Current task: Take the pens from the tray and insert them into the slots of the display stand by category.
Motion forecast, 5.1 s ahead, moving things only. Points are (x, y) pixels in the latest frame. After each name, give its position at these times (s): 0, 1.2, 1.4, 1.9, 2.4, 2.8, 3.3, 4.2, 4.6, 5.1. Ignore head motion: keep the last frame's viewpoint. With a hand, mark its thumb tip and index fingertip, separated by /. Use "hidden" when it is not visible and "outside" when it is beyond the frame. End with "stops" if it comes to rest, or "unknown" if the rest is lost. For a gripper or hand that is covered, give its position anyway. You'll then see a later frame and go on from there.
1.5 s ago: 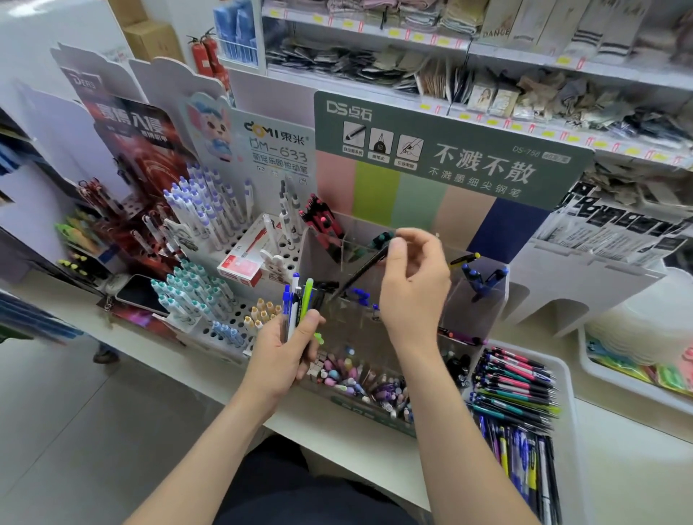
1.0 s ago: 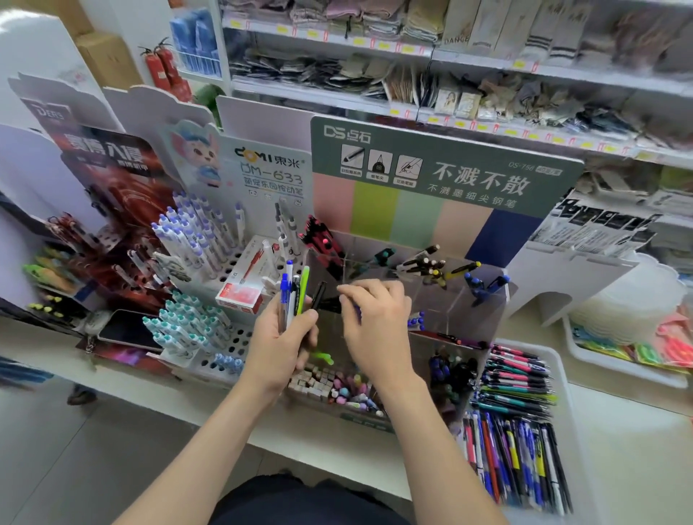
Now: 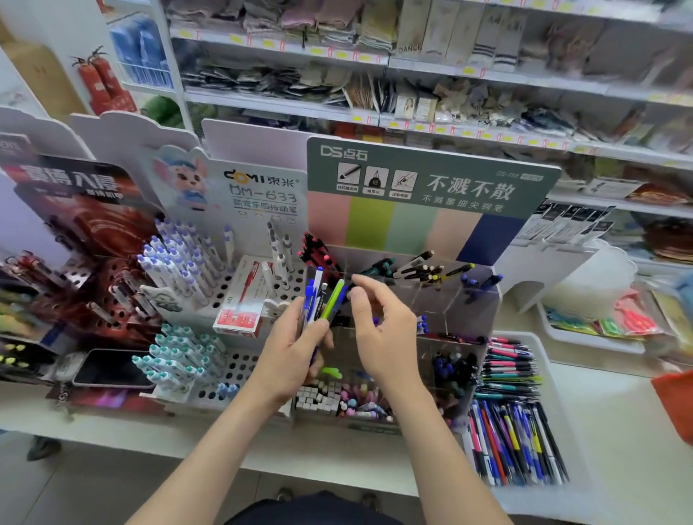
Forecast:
bunch of blue, white and green pens: (321, 303) (310, 324) (319, 315) (327, 306) (334, 311) (353, 297) (370, 306) hidden hidden hidden
lime green pen: (331, 302) (329, 369) stops
blue-capped pen: hidden (322, 329) (340, 322) (375, 308) hidden hidden hidden hidden hidden hidden
white pen with black trim: hidden hidden hidden hidden (350, 332) (446, 266) hidden hidden hidden hidden
white pen with blue top: (315, 292) (310, 306) (321, 304) (329, 292) (340, 297) (359, 284) (385, 295) hidden hidden hidden
blue grip pen: hidden hidden hidden hidden hidden (353, 297) (368, 301) (386, 323) (417, 300) (369, 321)
left hand: (323, 316)/(332, 307) (309, 346)/(316, 337) (319, 335)/(329, 336) (332, 328)/(330, 317) (338, 330)/(347, 329) (353, 314)/(361, 305) (369, 317)/(381, 320) (383, 335)/(386, 328) (326, 323)/(337, 312) (348, 336)/(362, 327)
right hand: (357, 291)/(351, 282) (340, 316)/(334, 312) (350, 314)/(348, 308) (384, 308)/(384, 304) (370, 307)/(365, 299) (477, 264)/(481, 258) (404, 284)/(401, 273) (402, 315)/(395, 305) (446, 300)/(449, 290) (383, 322)/(371, 306)

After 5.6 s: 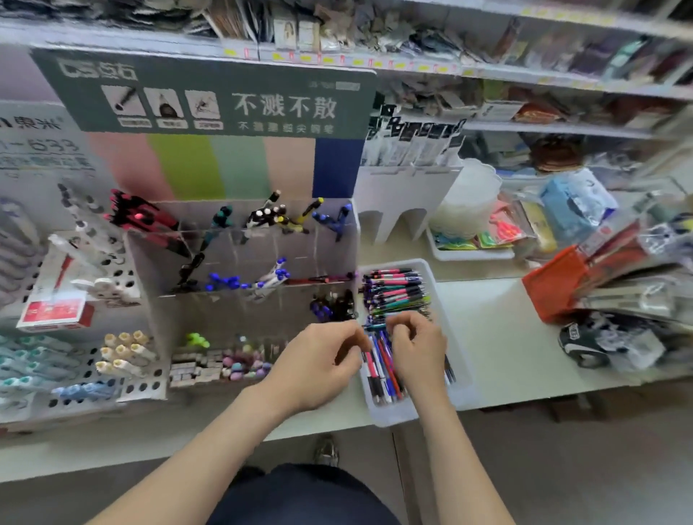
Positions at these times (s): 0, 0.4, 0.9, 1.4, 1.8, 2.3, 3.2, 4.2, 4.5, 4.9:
bunch of assorted pens: hidden hidden hidden (398, 349) (412, 341) (424, 297) (330, 296) (240, 308) (194, 306) (180, 301)
translucent blue pen: hidden hidden hidden hidden hidden hidden hidden (284, 251) (240, 244) hidden
pink and black pen: hidden hidden hidden hidden hidden hidden (320, 310) (228, 318) (182, 312) (169, 309)
left hand: (355, 350)/(366, 352) (368, 398)/(366, 386) (358, 399)/(368, 375) (362, 394)/(366, 373) (386, 382)/(389, 373) (393, 313)/(427, 317) (331, 342)/(334, 341) (244, 341)/(254, 305) (201, 331)/(196, 311) (196, 330)/(196, 299)
right hand: (404, 330)/(387, 321) (371, 368)/(409, 341) (379, 373)/(408, 348) (392, 368)/(404, 350) (401, 360)/(409, 347) (399, 308)/(403, 315) (318, 281)/(322, 273) (317, 230)/(312, 220) (246, 248)/(246, 238) (227, 259)/(216, 251)

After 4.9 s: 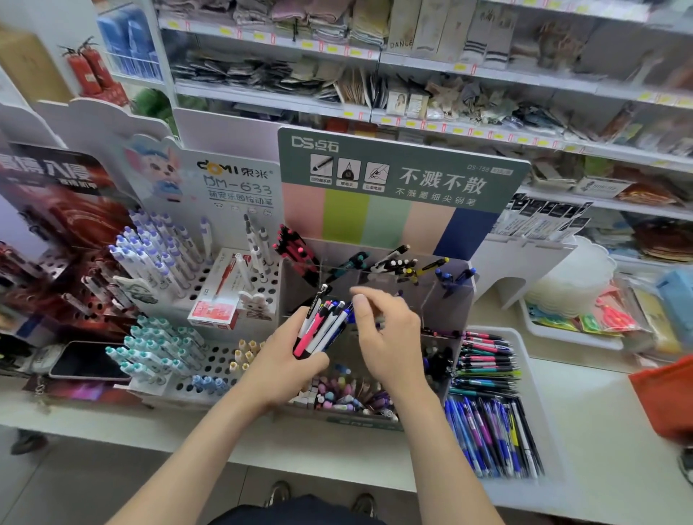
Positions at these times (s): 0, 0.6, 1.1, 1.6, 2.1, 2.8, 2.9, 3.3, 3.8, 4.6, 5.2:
bunch of assorted pens: (319, 327) (313, 319) (265, 312) (342, 327) (368, 325) (336, 311) (346, 311) (379, 314) (381, 311) (350, 316) (375, 321)
red-orange pen: hidden (369, 306) (322, 294) (448, 312) hidden hidden hidden hidden hidden hidden hidden
blue pen with black grip: hidden hidden hidden hidden hidden (456, 290) (480, 284) (473, 267) (445, 268) (462, 272) (462, 272)
pink and black pen: (310, 332) (300, 323) (256, 319) (331, 335) (353, 328) (323, 317) (333, 317) (363, 318) (364, 315) (341, 321) (360, 325)
left hand: (325, 356)/(334, 329) (321, 344)/(325, 319) (278, 332)/(272, 303) (350, 354)/(351, 332) (374, 359)/(369, 341) (354, 334)/(347, 318) (365, 336)/(347, 302) (390, 340)/(386, 327) (400, 335)/(392, 319) (369, 334)/(357, 314) (386, 336)/(387, 329)
right hand: (361, 298)/(352, 290) (412, 288)/(406, 279) (359, 280)/(359, 270) (487, 305)/(491, 295) (419, 317)/(415, 310) (493, 296)/(491, 286) (520, 295)/(515, 286) (469, 276)/(471, 253) (455, 285)/(464, 248) (480, 302)/(472, 285) (453, 332)/(455, 317)

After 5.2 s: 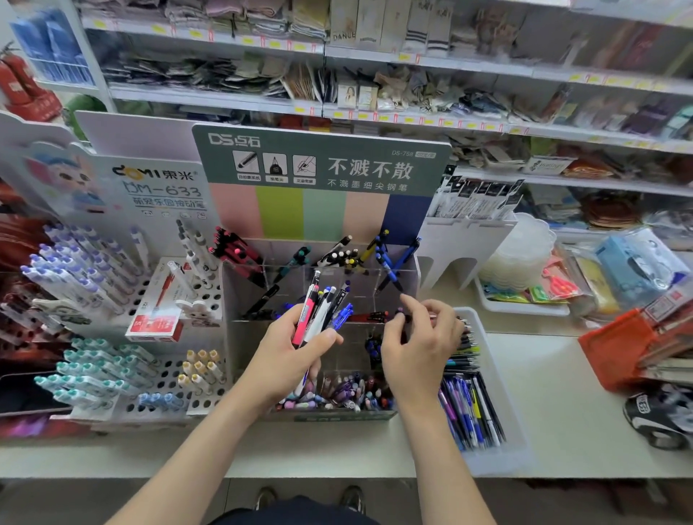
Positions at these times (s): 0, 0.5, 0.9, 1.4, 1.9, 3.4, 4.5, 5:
bunch of assorted pens: (319, 315) (287, 316) (247, 316) (266, 315) (209, 303) (287, 313) (288, 307) (294, 297)
clear blue pen: (339, 318) (342, 313) (289, 310) hidden hidden hidden hidden hidden
black pen: hidden hidden hidden (301, 312) (263, 289) (257, 300) hidden hidden
yellow pen: hidden hidden hidden hidden hidden (308, 325) (330, 307) (366, 255)
pink and black pen: (304, 320) (276, 322) (237, 324) (256, 323) (200, 311) (277, 321) (279, 315) (286, 305)
left hand: (331, 329)/(332, 321) (302, 322)/(296, 323) (267, 328)/(265, 323) (275, 333)/(283, 323) (228, 317)/(234, 302) (300, 320)/(302, 319) (301, 313)/(298, 282) (305, 301)/(307, 278)
right hand: (400, 317)/(402, 302) (368, 299)/(370, 291) (294, 308)/(290, 300) (319, 292)/(310, 289) (293, 272)/(295, 255) (312, 294)/(308, 288) (352, 280)/(342, 275) (378, 248)/(382, 239)

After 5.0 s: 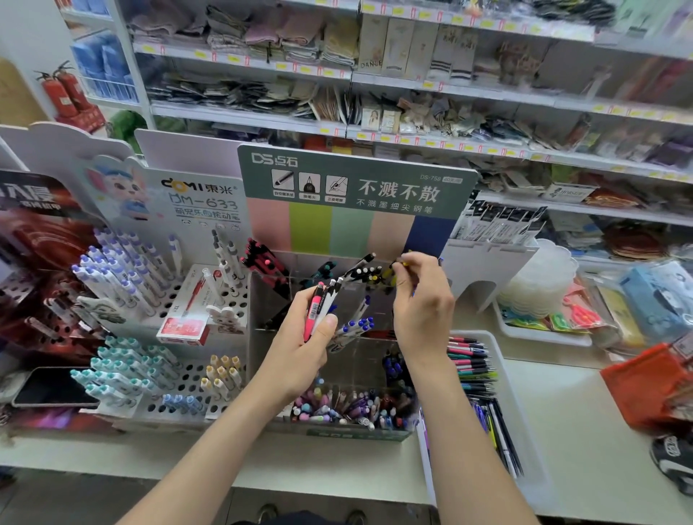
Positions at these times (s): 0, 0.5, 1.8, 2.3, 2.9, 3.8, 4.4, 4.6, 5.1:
bunch of assorted pens: (319, 310) (326, 322) hidden hidden hidden hidden hidden hidden hidden
white pen with black grip: (327, 303) (333, 317) (365, 275) (352, 269) hidden hidden hidden hidden hidden
pink and black pen: (312, 316) (319, 325) (307, 309) (308, 310) (314, 304) (257, 264) hidden hidden hidden
left hand: (330, 314)/(333, 292) (338, 324)/(342, 325) (314, 315)/(326, 303) (313, 317)/(324, 306) (306, 313)/(316, 314) (257, 287)/(248, 254) (324, 313)/(322, 310) (403, 370)/(406, 371) (428, 456)/(431, 456)
right hand: (402, 267)/(406, 258) (352, 308)/(342, 310) (393, 265)/(400, 252) (366, 279)/(367, 260) (347, 275)/(344, 256) (291, 236)/(292, 229) (362, 301)/(338, 296) (443, 354)/(422, 345) (444, 445)/(483, 426)

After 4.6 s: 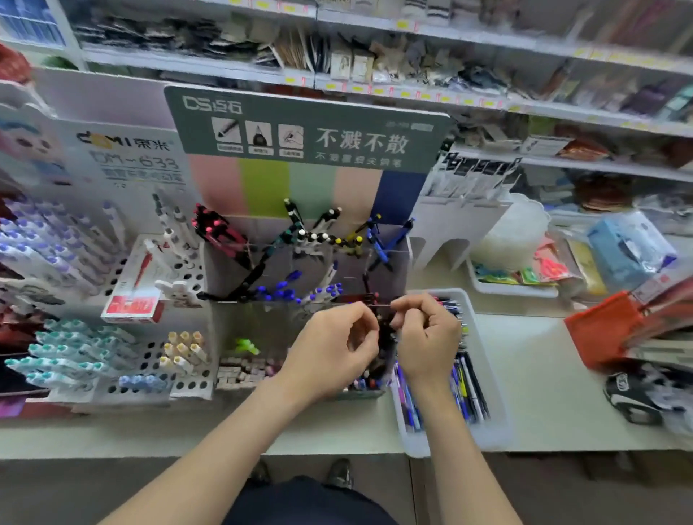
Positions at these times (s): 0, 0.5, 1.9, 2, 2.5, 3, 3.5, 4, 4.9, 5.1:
bunch of blue and purple pens: hidden hidden hidden hidden (424, 381) (458, 371) (488, 330) (436, 300) (346, 311) (307, 315)
blue grip pen: hidden hidden hidden hidden hidden hidden hidden hidden (349, 293) (361, 272)
left hand: (373, 335)/(375, 336) (402, 412)/(405, 412) (403, 404)/(403, 411) (403, 403)/(405, 410) (403, 406)/(404, 404) (419, 403)/(422, 400) (451, 358)/(478, 366) (436, 345)/(451, 308) (358, 344)/(360, 316) (313, 342)/(312, 324)
right hand: (414, 316)/(392, 308) (418, 400)/(455, 380) (445, 393)/(447, 393) (444, 398)/(449, 395) (411, 396)/(439, 377) (448, 377)/(457, 375) (462, 328)/(470, 343) (403, 311)/(409, 319) (381, 275)/(370, 271) (411, 264)/(404, 256)

